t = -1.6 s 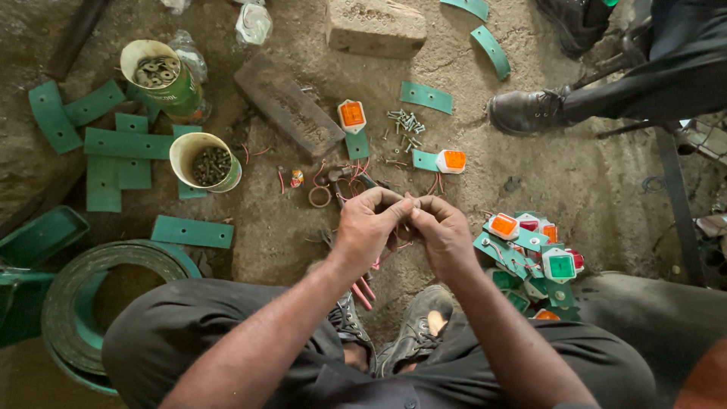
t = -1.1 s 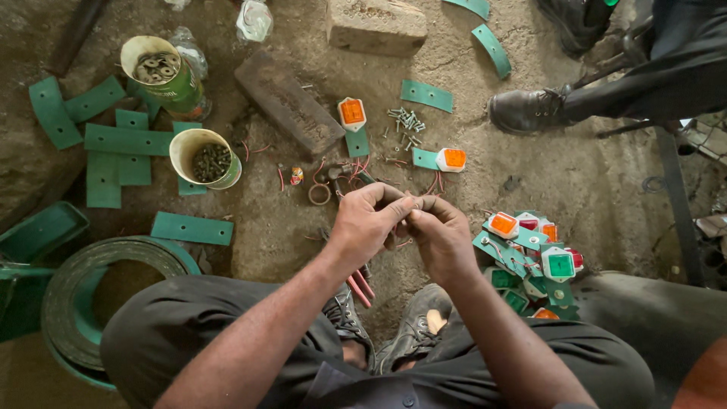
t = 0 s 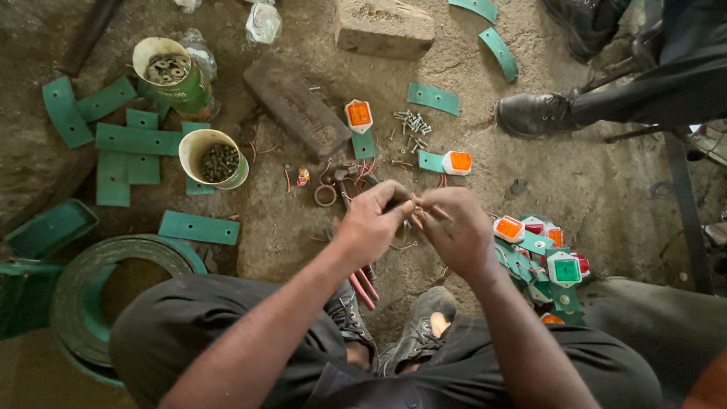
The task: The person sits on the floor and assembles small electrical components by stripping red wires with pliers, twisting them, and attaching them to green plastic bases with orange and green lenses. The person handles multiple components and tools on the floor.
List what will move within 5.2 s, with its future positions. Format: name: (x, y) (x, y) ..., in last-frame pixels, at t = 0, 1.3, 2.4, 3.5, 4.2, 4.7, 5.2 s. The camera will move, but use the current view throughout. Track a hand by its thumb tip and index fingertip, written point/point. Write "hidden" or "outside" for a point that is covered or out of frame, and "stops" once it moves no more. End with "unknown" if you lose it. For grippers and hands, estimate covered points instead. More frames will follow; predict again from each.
red wire bundle: (348, 200) (338, 206) (356, 172) (325, 135) (357, 178) (349, 178) (350, 180)
red-handled combination pliers: (358, 279) (358, 279) (344, 265) (380, 214) (386, 211) stops
left hand: (411, 205)/(415, 204) (398, 219)/(412, 212) (345, 178)/(350, 186) (318, 148)/(323, 155) (353, 184)/(352, 178) (349, 190)/(355, 185) (348, 189)/(353, 188)
right hand: (425, 214)/(429, 202) (416, 216)/(414, 215) (352, 294)/(357, 269) (373, 252)/(367, 223) (391, 249)/(379, 211) (388, 249)/(378, 208) (386, 240)/(385, 218)

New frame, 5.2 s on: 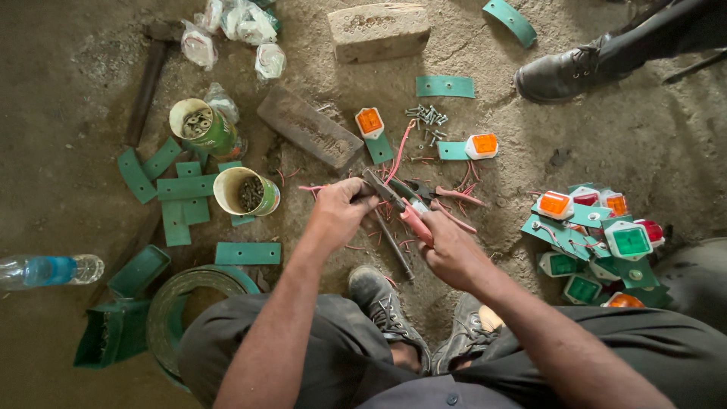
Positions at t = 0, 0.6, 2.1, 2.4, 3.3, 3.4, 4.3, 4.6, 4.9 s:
red wire bundle: (375, 191) (373, 187) (369, 191) (370, 189) (347, 197) (347, 197) (345, 196) (349, 179) (362, 194)
red-handled combination pliers: (408, 212) (414, 207) (405, 209) (405, 206) (385, 229) (385, 229) (393, 230) (409, 205) (405, 209)
left hand: (375, 200)/(379, 198) (347, 201)/(348, 188) (375, 193)/(375, 184) (374, 195)/(374, 178) (372, 195)/(383, 184) (371, 195)/(380, 184) (359, 178)/(362, 171) (357, 174)/(359, 172) (373, 189)/(376, 181)
right hand: (421, 242)/(418, 221) (413, 238)/(416, 222) (422, 256)/(404, 223) (423, 248)/(409, 223) (409, 292)/(391, 280) (410, 293)/(385, 280) (402, 278)/(396, 269) (419, 260)/(397, 233) (427, 249)/(409, 210)

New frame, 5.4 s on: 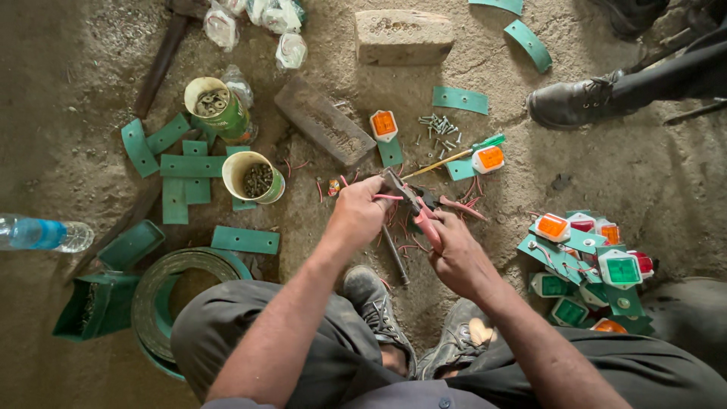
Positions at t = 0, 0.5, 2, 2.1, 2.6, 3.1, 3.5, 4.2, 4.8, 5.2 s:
red wire bundle: (377, 197) (373, 188) (377, 184) (381, 182) (375, 175) (352, 158) (351, 142) (381, 177) (376, 170) (380, 208)
red-handled combination pliers: (419, 214) (404, 217) (418, 216) (429, 208) (427, 206) (417, 201) (411, 214) (441, 204) (439, 200) (443, 196)
left hand: (392, 197)/(397, 194) (388, 190)/(393, 203) (380, 186)/(378, 180) (378, 186)/(376, 182) (364, 179)/(363, 175) (362, 162)/(366, 151) (358, 154)/(367, 152) (381, 179)/(389, 167) (391, 167)/(394, 163) (395, 175)/(400, 175)
right hand: (435, 242)/(425, 218) (423, 264)/(407, 250) (428, 253)/(418, 236) (440, 243)/(433, 226) (441, 241)/(434, 205) (419, 247)/(410, 222) (417, 260)/(408, 247) (462, 246)/(438, 203) (456, 222)/(444, 185) (450, 213)/(458, 195)

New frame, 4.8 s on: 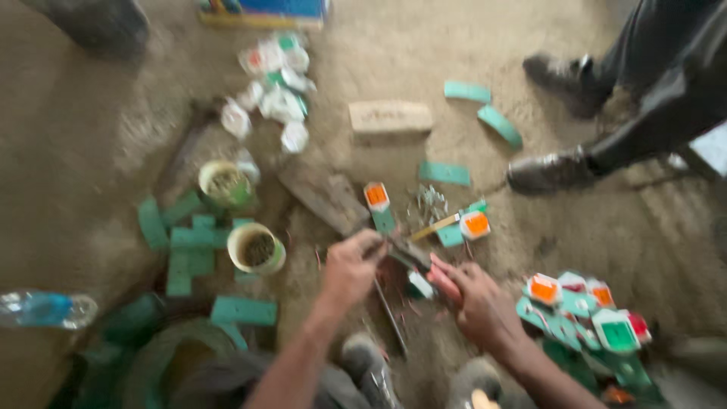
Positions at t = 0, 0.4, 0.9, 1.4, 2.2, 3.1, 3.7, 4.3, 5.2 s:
red wire bundle: (373, 247) (378, 282) (381, 248) (377, 252) (372, 252) (364, 218) (368, 235) (376, 251) (382, 250)
red-handled combination pliers: (432, 273) (435, 269) (423, 273) (420, 274) (394, 269) (424, 258) (406, 267) (410, 267) (399, 269)
left hand: (386, 244)/(388, 240) (390, 251)/(395, 251) (387, 248)/(387, 246) (395, 254)/(397, 249) (391, 253)/(380, 256) (365, 222)/(373, 220) (377, 239)/(377, 236) (391, 252)/(397, 253) (406, 249)/(389, 252)
right hand: (449, 292)/(434, 259) (443, 285)/(449, 268) (444, 312)/(421, 275) (438, 300)/(416, 273) (399, 307)/(397, 271) (443, 305)/(427, 274) (425, 306)/(416, 275) (431, 299)/(416, 273) (398, 316)/(385, 297)

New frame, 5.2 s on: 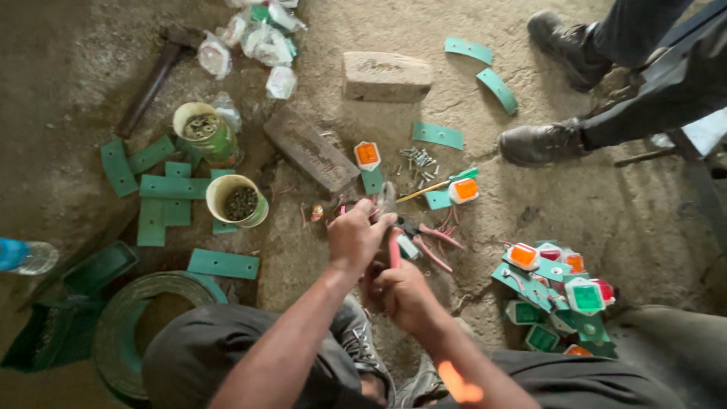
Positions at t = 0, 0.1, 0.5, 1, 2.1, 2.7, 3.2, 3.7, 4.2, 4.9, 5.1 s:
red wire bundle: (368, 212) (370, 208) (366, 186) (370, 210) (357, 223) (391, 230) (404, 234) (418, 215) (427, 200) (461, 181) (461, 194)
red-handled combination pliers: (389, 236) (385, 232) (364, 279) (386, 298) stops
left hand: (394, 212)/(376, 215) (395, 212)/(377, 217) (367, 188)/(373, 193) (371, 219)/(382, 222) (396, 247)/(390, 244) (397, 241)/(387, 235) (395, 241)/(401, 239) (427, 236)/(426, 206) (417, 207)/(426, 202) (467, 169)/(462, 172) (471, 156)/(466, 168)
right hand: (381, 281)/(368, 262) (379, 273)/(369, 259) (362, 306)/(369, 289) (393, 239)/(386, 211) (411, 240)/(417, 230) (412, 224)/(414, 244) (414, 243)/(410, 251) (430, 212)/(417, 212) (427, 199)/(421, 202) (471, 174)/(459, 176) (474, 175)/(490, 167)

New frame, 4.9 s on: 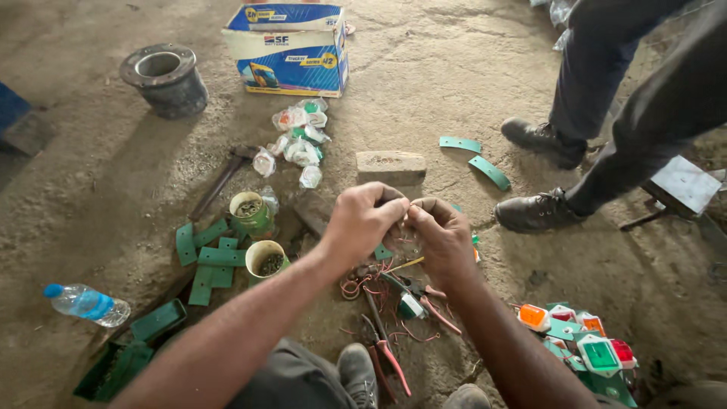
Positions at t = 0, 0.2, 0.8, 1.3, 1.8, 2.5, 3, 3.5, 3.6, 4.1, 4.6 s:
red wire bundle: (406, 216) (405, 223) (416, 206) (405, 210) (407, 220) (408, 219) (390, 217) (382, 221) (382, 223) (376, 229) (388, 225)
red-handled combination pliers: (379, 349) (379, 349) (379, 349) (379, 349) (379, 349) (379, 349) (405, 366) (409, 359) (408, 359) (416, 283) (416, 259)
left hand: (404, 204)/(405, 209) (407, 197)/(406, 206) (414, 196)/(416, 190) (410, 200)/(413, 206) (401, 224)/(405, 225) (405, 214)/(411, 213) (397, 217)/(398, 220) (384, 219)/(388, 223) (383, 223)/(388, 223) (381, 227)/(384, 232) (392, 233)/(388, 234)
right hand: (413, 211)/(407, 214) (413, 211)/(420, 203) (431, 197)/(423, 199) (413, 207)/(416, 201) (414, 223)/(415, 217) (414, 230)/(408, 232) (398, 365)/(410, 344) (409, 377)/(412, 373) (409, 380)/(413, 372) (428, 321)/(415, 300) (424, 299)/(410, 273)

